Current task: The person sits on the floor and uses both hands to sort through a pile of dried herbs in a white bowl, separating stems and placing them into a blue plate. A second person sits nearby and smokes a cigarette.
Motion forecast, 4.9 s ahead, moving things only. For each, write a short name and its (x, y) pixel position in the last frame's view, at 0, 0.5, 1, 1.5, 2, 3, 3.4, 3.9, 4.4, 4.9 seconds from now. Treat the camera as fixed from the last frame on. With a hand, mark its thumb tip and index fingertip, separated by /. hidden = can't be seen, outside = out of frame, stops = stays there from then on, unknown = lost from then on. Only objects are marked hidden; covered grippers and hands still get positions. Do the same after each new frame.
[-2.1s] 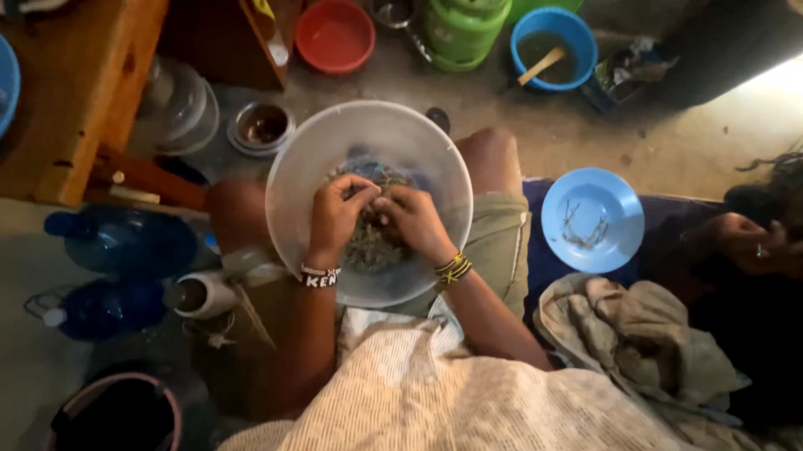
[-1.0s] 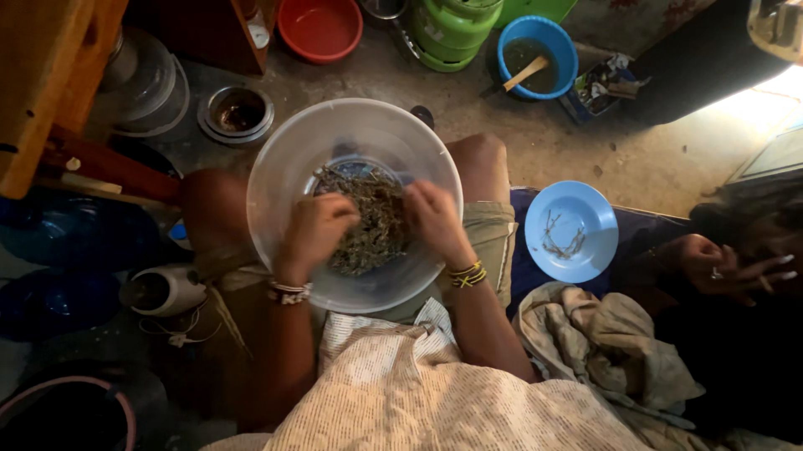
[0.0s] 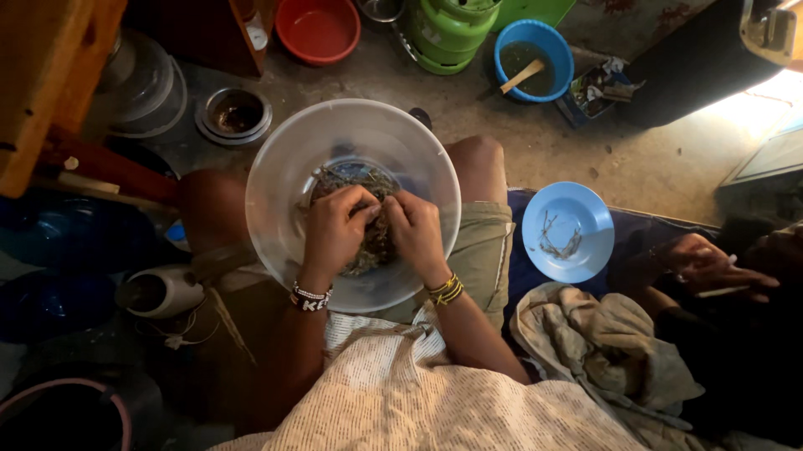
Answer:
short herb stem: (380, 208) (395, 220) (493, 231) (569, 239) hidden hidden hidden hidden hidden hidden
short herb stem: hidden hidden hidden hidden hidden (376, 199) (388, 205) (379, 209) (555, 225) hidden
left hand: (375, 208)/(372, 206) (371, 193)/(375, 189) (374, 204)/(373, 209) (364, 205)/(363, 190) (372, 191)/(366, 188) (374, 203)/(369, 202) (361, 190)/(355, 198) (378, 210)/(371, 214) (341, 240)/(345, 235) (359, 225)/(359, 220)
right hand: (389, 198)/(391, 208) (410, 220)/(407, 214) (494, 226)/(488, 230) (568, 239)/(579, 227) (413, 193)/(413, 174) (378, 205)/(385, 206) (392, 232)/(391, 227) (388, 220)/(386, 209) (554, 225)/(555, 225) (420, 229)/(415, 198)

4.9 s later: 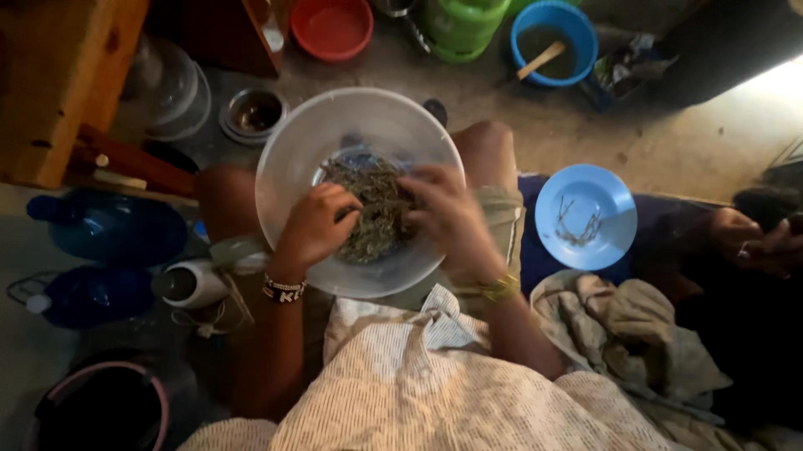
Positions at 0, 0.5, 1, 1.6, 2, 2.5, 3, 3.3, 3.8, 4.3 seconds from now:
long herb stem: hidden hidden hidden (349, 197) (369, 194) (403, 154) (345, 196) (355, 219) (361, 211) (361, 192)
left hand: (357, 214)/(357, 209) (318, 175)/(311, 180) (345, 182)/(346, 196) (326, 182)/(332, 176) (346, 187)/(351, 174) (338, 198)/(344, 184) (367, 203)/(369, 200) (306, 171)/(318, 182) (363, 197)/(367, 199) (328, 161)/(335, 170)
right hand: (416, 216)/(409, 185) (382, 210)/(385, 212) (374, 218)/(377, 218) (379, 225)/(384, 228) (382, 210)/(383, 218) (423, 181)/(419, 186) (372, 216)/(377, 222) (376, 230)/(382, 239) (362, 221)/(366, 222) (380, 201)/(386, 217)

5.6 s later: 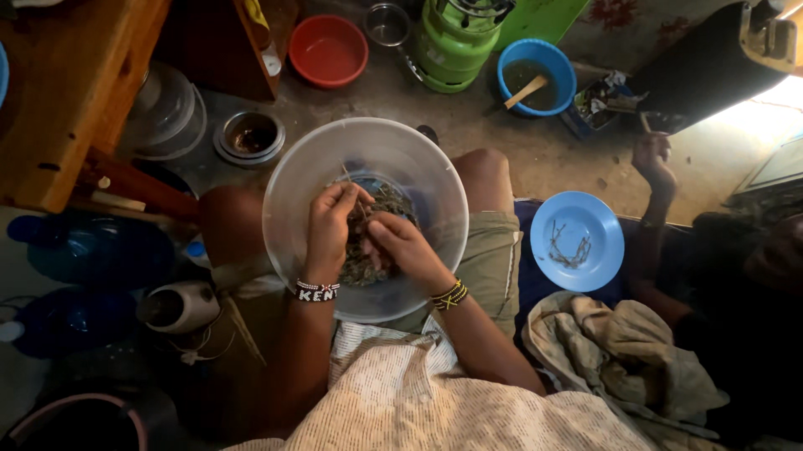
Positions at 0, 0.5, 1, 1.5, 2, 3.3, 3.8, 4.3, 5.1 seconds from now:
long herb stem: (355, 195) (352, 189) (319, 163) (350, 198) (342, 185) (332, 180) (484, 215) (578, 216) (565, 223)
left hand: (352, 186)/(365, 199) (354, 189)/(366, 202) (315, 164)/(330, 181) (343, 185)/(356, 194) (336, 175)/(351, 190) (327, 173)/(342, 183) (379, 240)/(374, 233) (365, 236)/(366, 231) (358, 220)/(352, 217)
right hand: (373, 226)/(368, 240) (366, 241)/(370, 245) (376, 230)/(368, 239) (369, 213)/(369, 232) (371, 220)/(366, 231) (389, 243)/(389, 239) (476, 230)/(484, 227) (585, 220)/(589, 230) (372, 244)/(378, 246)

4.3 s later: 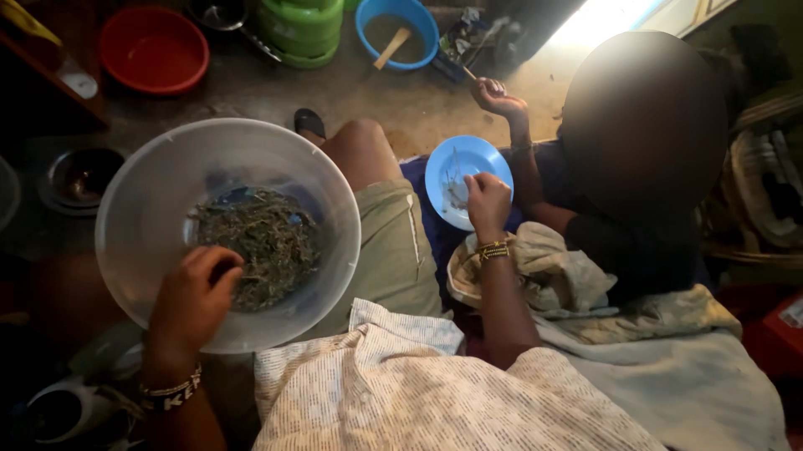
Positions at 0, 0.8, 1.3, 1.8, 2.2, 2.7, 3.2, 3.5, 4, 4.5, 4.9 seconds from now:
long herb stem: (458, 170) (450, 185) stops
thin herb stem: hidden (237, 265) (247, 272) (242, 270) (239, 268) (274, 261) (243, 275) (250, 271) (338, 230) (291, 272) (395, 229)
left hand: (237, 271)/(238, 263) (224, 254)/(214, 254) (223, 265)/(247, 256) (184, 261)/(202, 268) (232, 262)/(230, 285) (177, 258)/(175, 280) (238, 267)/(230, 288) (245, 263)/(244, 291) (212, 279)/(217, 273) (282, 268)/(283, 268) (180, 239)/(195, 256)
right hand: (465, 173)/(472, 180) (249, 276)/(260, 273) (247, 280)/(244, 268) (297, 239)/(295, 247) (245, 278)/(251, 273) (289, 260)/(308, 264) (248, 282)/(254, 273) (257, 284)/(263, 279) (349, 231)/(356, 226) (299, 276)/(299, 270) (356, 258)/(353, 250)

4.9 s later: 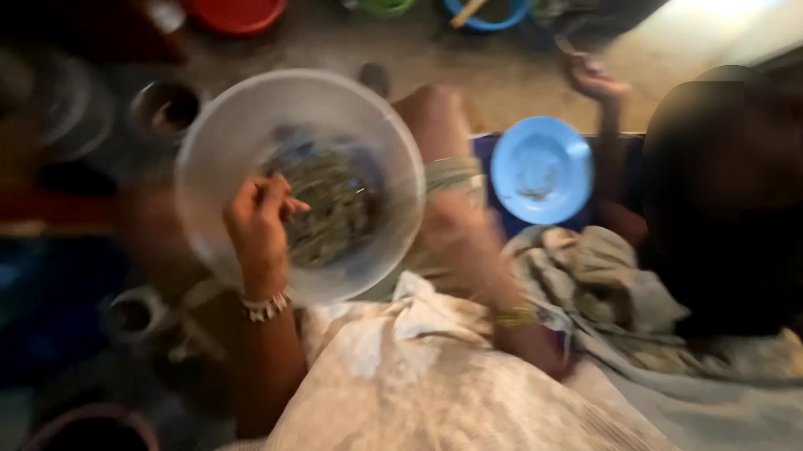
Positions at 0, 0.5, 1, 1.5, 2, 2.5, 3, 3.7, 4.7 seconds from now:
thin herb stem: (473, 208) (560, 191) hidden hidden hidden hidden hidden hidden hidden
pale herb stem: hidden hidden hidden (345, 208) (342, 220) (331, 212) (322, 235) (338, 234) (336, 233)
left hand: (278, 178)/(288, 197) (317, 264)/(309, 249) (327, 227)/(323, 223) (277, 193)/(273, 199) (339, 221)/(335, 229) (313, 203)/(311, 186) (285, 194)/(286, 210) (337, 228)/(333, 231) (338, 235)/(332, 238)
right hand: (431, 229)/(431, 220) (567, 190)/(567, 190) (412, 210)/(409, 191) (360, 212)/(364, 218) (350, 222)/(349, 221) (351, 217)/(346, 210) (349, 239)/(352, 240) (341, 238)/(348, 240) (345, 245)/(345, 239)

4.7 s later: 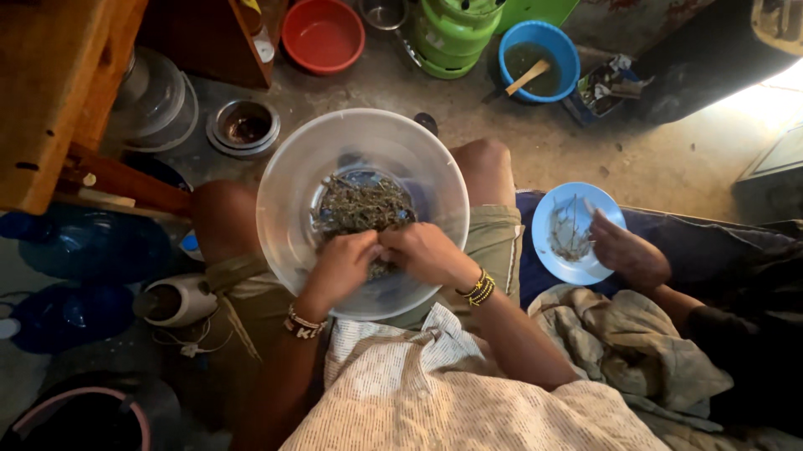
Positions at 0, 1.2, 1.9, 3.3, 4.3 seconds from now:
pale herb stem: (379, 243) (442, 231) (547, 230) hidden hidden
left hand: (380, 245)/(373, 247) (374, 221)/(362, 230) (368, 260)/(354, 239) (323, 199)/(324, 197) (368, 224)/(368, 214)
right hand: (386, 256)/(386, 250) (458, 243)/(460, 234) (534, 242)/(537, 237) (372, 226)/(375, 190) (398, 192)/(398, 186)

